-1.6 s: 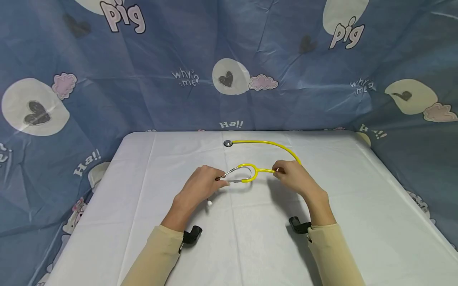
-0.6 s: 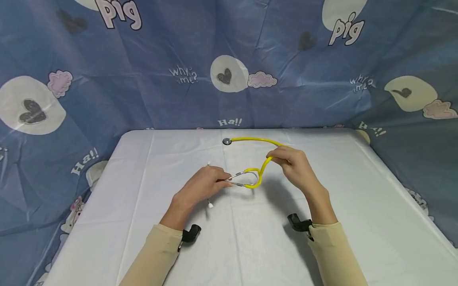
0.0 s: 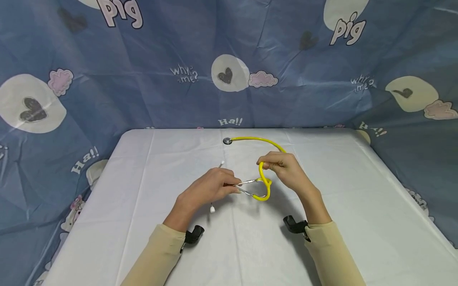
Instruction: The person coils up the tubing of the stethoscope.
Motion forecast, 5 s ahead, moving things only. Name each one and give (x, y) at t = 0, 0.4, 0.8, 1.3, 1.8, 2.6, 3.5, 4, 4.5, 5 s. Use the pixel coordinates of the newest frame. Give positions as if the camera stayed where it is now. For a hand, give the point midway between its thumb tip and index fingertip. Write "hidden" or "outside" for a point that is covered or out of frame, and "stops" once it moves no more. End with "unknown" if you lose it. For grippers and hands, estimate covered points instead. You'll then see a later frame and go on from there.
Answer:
yellow stethoscope: (266, 181) (268, 184) (267, 182) (264, 181) (260, 173) (245, 155) (241, 154) (242, 158) (248, 168) (255, 173)
left hand: (235, 193) (242, 196) (244, 194) (243, 190) (240, 182) (229, 169) (224, 166) (224, 171) (231, 178) (237, 185)
right hand: (255, 165) (252, 169) (251, 171) (244, 176) (242, 174) (233, 180) (239, 186) (239, 183) (246, 169) (251, 167)

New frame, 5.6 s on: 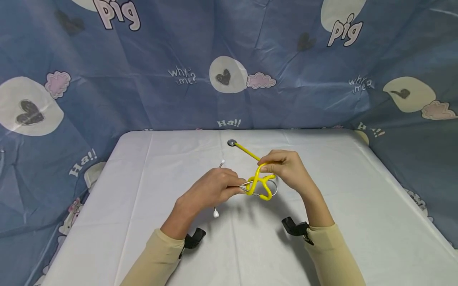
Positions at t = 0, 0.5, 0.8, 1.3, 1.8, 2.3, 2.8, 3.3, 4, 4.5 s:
yellow stethoscope: (258, 180) (260, 182) (260, 184) (255, 174) (244, 160) (234, 156) (235, 159) (244, 177) (258, 187) (251, 170)
left hand: (241, 190) (244, 194) (244, 196) (239, 184) (227, 172) (219, 167) (221, 170) (230, 188) (244, 196) (238, 178)
right hand: (254, 167) (253, 167) (248, 171) (245, 172) (241, 179) (235, 181) (239, 189) (242, 179) (252, 173) (253, 171)

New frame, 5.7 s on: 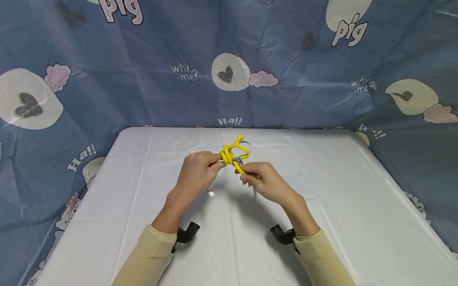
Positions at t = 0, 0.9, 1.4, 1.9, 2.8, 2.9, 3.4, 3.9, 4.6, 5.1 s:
yellow stethoscope: (232, 154) (233, 164) (248, 178) (256, 184) (248, 170) (248, 170) (239, 159) (229, 151) (221, 148) (222, 146)
left hand: (220, 163) (222, 173) (231, 188) (239, 193) (235, 179) (235, 179) (224, 171) (216, 161) (209, 157) (210, 155)
right hand: (233, 177) (241, 182) (247, 169) (255, 166) (252, 168) (253, 168) (243, 171) (235, 177) (231, 186) (237, 177)

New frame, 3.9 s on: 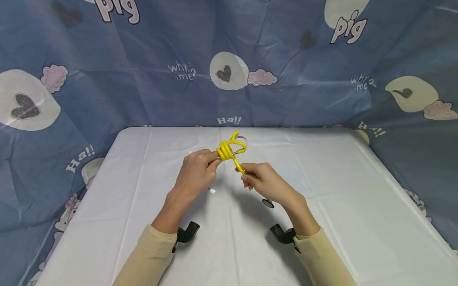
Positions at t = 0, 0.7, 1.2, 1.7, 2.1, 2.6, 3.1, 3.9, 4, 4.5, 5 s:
yellow stethoscope: (228, 150) (219, 147) (220, 146) (222, 144) (225, 145) (230, 148) (235, 151) (237, 153) (238, 153) (235, 155) (239, 163)
left hand: (215, 160) (207, 156) (208, 155) (210, 155) (213, 156) (217, 159) (222, 163) (223, 164) (223, 164) (222, 164) (226, 170)
right hand: (234, 177) (230, 185) (236, 177) (239, 170) (244, 165) (243, 165) (246, 162) (243, 162) (243, 162) (240, 162) (249, 162)

